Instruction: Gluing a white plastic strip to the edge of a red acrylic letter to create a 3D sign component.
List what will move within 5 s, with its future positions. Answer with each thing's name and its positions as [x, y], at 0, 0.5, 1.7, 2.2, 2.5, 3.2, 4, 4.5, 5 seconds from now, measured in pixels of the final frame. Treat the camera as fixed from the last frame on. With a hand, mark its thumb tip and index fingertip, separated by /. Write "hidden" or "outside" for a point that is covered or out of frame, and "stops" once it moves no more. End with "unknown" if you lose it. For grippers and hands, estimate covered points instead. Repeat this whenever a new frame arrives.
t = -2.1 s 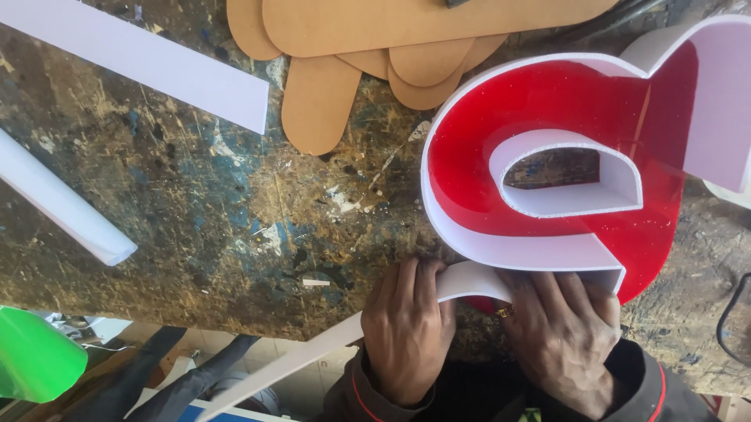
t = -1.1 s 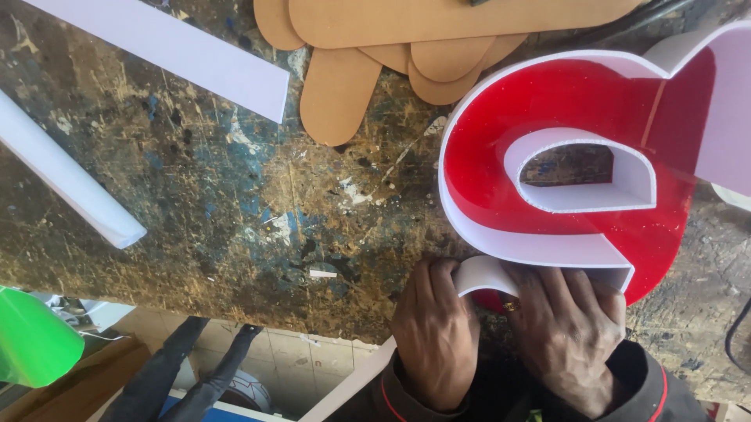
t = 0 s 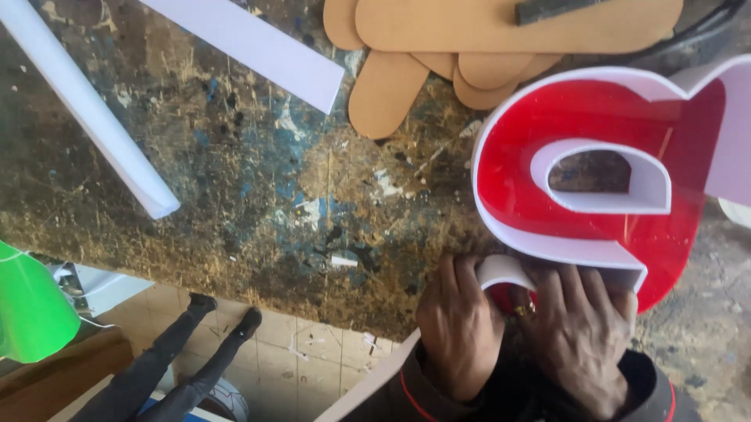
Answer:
red acrylic letter g: [596, 199] [605, 229] [592, 212] [587, 210] [594, 211] [592, 208] [594, 213] [595, 211] [591, 207]
white plastic edging strip: [495, 270] [510, 279] [496, 262] [493, 261] [494, 264] [496, 263] [500, 270] [500, 268] [501, 261]
white glue bottle with thin nozzle: hidden outside [570, 369] [559, 354] [552, 346] [543, 334] [545, 329] [537, 325] outside
right hand: [513, 281]/[531, 267] [607, 348]/[641, 335] [547, 378]/[567, 331] [536, 359]/[564, 334] [538, 355]/[562, 335] [530, 347]/[558, 335] [531, 343]/[568, 342] [526, 346]/[559, 341] outside

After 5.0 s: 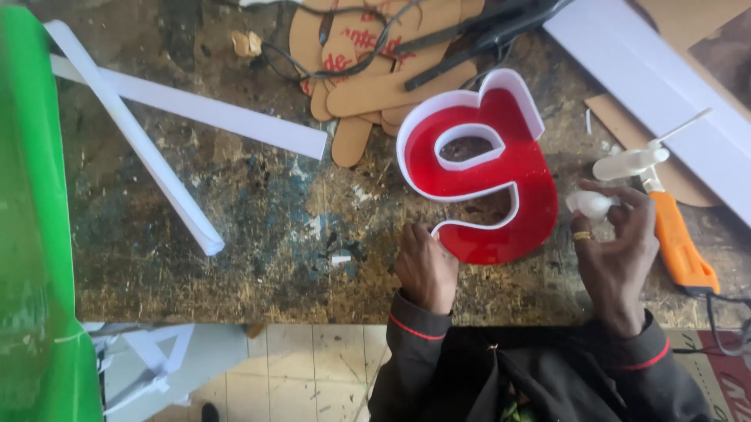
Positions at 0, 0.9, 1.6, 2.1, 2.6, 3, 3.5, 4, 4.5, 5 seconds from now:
red acrylic letter g: [479, 171] [473, 173] [476, 172] [479, 171] [466, 161] [465, 163] [474, 170] [479, 174] [486, 188] [498, 202]
white plastic edging strip: [441, 224] [437, 225] [432, 222] [417, 211] [411, 210] [411, 212] [413, 218] [406, 221] [398, 221] [394, 219]
left hand: [432, 244]/[428, 233] [432, 247]/[423, 229] [424, 244]/[422, 227] [405, 238]/[409, 216] [401, 211]/[403, 206] [400, 209]/[401, 211] [399, 232]/[402, 227] [399, 248]/[392, 248] [397, 236]/[387, 242] [395, 233]/[384, 239]
right hand: [583, 215]/[607, 192] [501, 243]/[468, 217] [481, 268]/[465, 216] [452, 250]/[442, 208] [436, 217]/[429, 203] [431, 209]/[434, 208] [442, 224]/[436, 218] [445, 222]/[439, 218] [441, 229]/[437, 221] [432, 228]/[434, 227]

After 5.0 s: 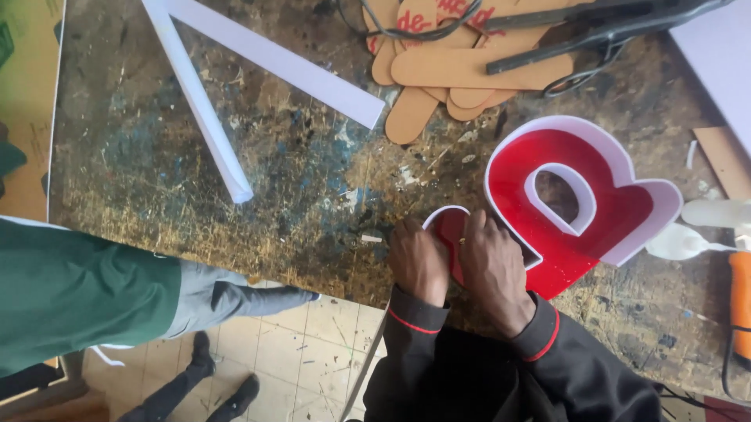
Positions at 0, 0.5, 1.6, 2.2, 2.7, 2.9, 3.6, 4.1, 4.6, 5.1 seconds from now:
red acrylic letter g: [554, 223] [548, 221] [538, 258] [545, 273] [552, 267] [542, 257] [535, 283] [527, 282] [510, 268] [509, 272]
white plastic edging strip: [434, 213] [435, 215] [434, 207] [468, 182] [470, 183] [470, 183] [490, 179] [507, 202] [505, 207] [504, 212]
left hand: [432, 228]/[418, 231] [430, 228]/[423, 232] [430, 215]/[423, 215] [460, 191]/[456, 189] [458, 193]/[460, 186] [458, 193]/[457, 189] [479, 186]/[482, 181] [491, 199]/[499, 201] [497, 191]/[500, 192] [496, 202]/[493, 202]
right hand: [474, 232]/[476, 233] [467, 232]/[474, 237] [469, 277]/[476, 215] [451, 274]/[491, 219] [429, 370]/[417, 324] [531, 325]/[550, 258] [503, 358]/[517, 327] [518, 311]/[507, 313] [513, 239]/[524, 223] [515, 241]/[520, 227]

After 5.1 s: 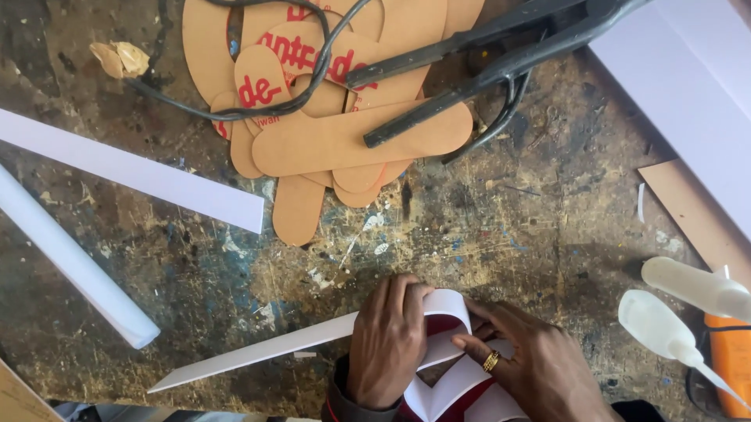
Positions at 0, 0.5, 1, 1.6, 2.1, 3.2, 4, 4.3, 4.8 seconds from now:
white plastic edging strip: [439, 300] [439, 303] [439, 304] [443, 304] [445, 307] [451, 310] stops
left hand: [426, 295]/[423, 294] [425, 292]/[425, 288] [414, 293]/[425, 286] [415, 295]/[431, 288] [413, 296]/[433, 290] stops
right hand: [458, 343]/[464, 304] [459, 346]/[459, 300] [456, 347]/[456, 301] [453, 353]/[467, 300] [470, 360]/[465, 351] [459, 343]/[460, 292] [458, 345]/[458, 297] [460, 340]/[460, 301] [459, 342]/[458, 304]

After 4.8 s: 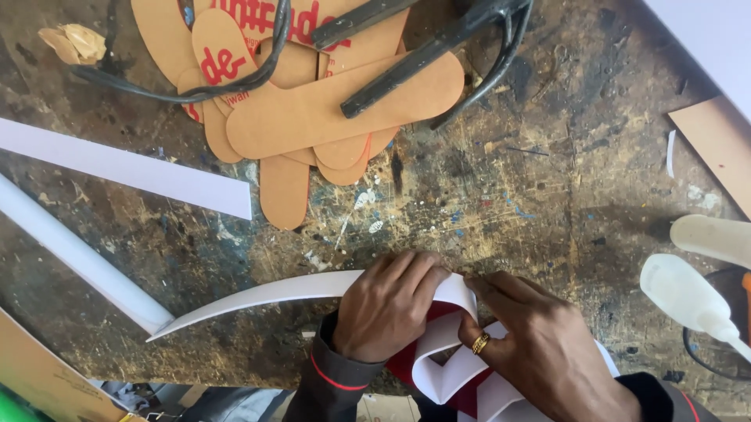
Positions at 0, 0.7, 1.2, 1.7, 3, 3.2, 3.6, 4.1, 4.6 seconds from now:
red acrylic letter g: [469, 373] [477, 376] [499, 381] [492, 387] [487, 377] [485, 381] [474, 389] [463, 389] [469, 394]
white plastic edging strip: [453, 290] [454, 288] [451, 284] [447, 278] [356, 266] [358, 269] [361, 270] [364, 267] [364, 273]
white glue bottle with thin nozzle: [685, 295] [685, 295] [685, 295] [720, 300] [584, 367] [583, 377] [558, 406] [457, 348] [435, 383]
left hand: [431, 276]/[442, 268] [424, 277]/[445, 268] [428, 277]/[445, 268] [421, 269]/[437, 268] [426, 257]/[438, 255] [426, 258]/[438, 257] [434, 262]/[435, 264] [436, 255]/[430, 274] [446, 268]/[436, 258]
right hand: [467, 318]/[465, 278] [476, 338]/[505, 269] [671, 387]/[676, 354] [664, 331]/outside [543, 384]/[560, 336] [560, 399]/[603, 338] [502, 411]/[527, 366] [438, 359]/[410, 333] [408, 377]/[400, 371]

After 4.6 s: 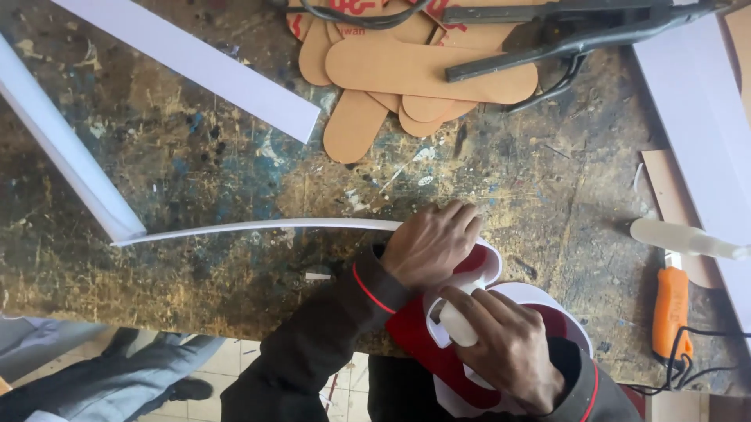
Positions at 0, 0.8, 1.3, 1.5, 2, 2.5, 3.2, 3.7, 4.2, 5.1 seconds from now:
red acrylic letter g: [475, 340] [481, 339] [484, 339] [484, 341] [497, 339] [488, 332] [487, 338] [471, 336] [488, 335] [499, 309]
white plastic edging strip: [397, 226] [397, 228] [397, 229] [394, 229] [397, 229] [385, 224] [387, 228] [390, 227] [392, 230] [412, 230]
white glue bottle with thin nozzle: [460, 319] [449, 310] [451, 310] [446, 307] [600, 255] [596, 195] stops
translucent spray bottle with long spout: [677, 237] [677, 237] [677, 237] [677, 237] [677, 237] [693, 241] [573, 319] [513, 311] [583, 274] [567, 227]
left hand: [478, 230]/[466, 224] [473, 225]/[467, 227] [471, 226]/[464, 228] [476, 226]/[468, 225] [469, 229]/[472, 235] [436, 238]/[465, 227] [455, 227]/[464, 226] [469, 229]/[461, 226] [467, 229]/[466, 222] [508, 244]/[480, 230]
right hand: [446, 305]/[444, 297] [452, 302]/[436, 295] [457, 307]/[440, 295] [456, 315]/[431, 293] [587, 251]/[620, 230] [618, 234]/[653, 214] [625, 379]/[564, 353] [496, 304]/[533, 343] [571, 280]/[572, 259] [484, 280]/[482, 244]

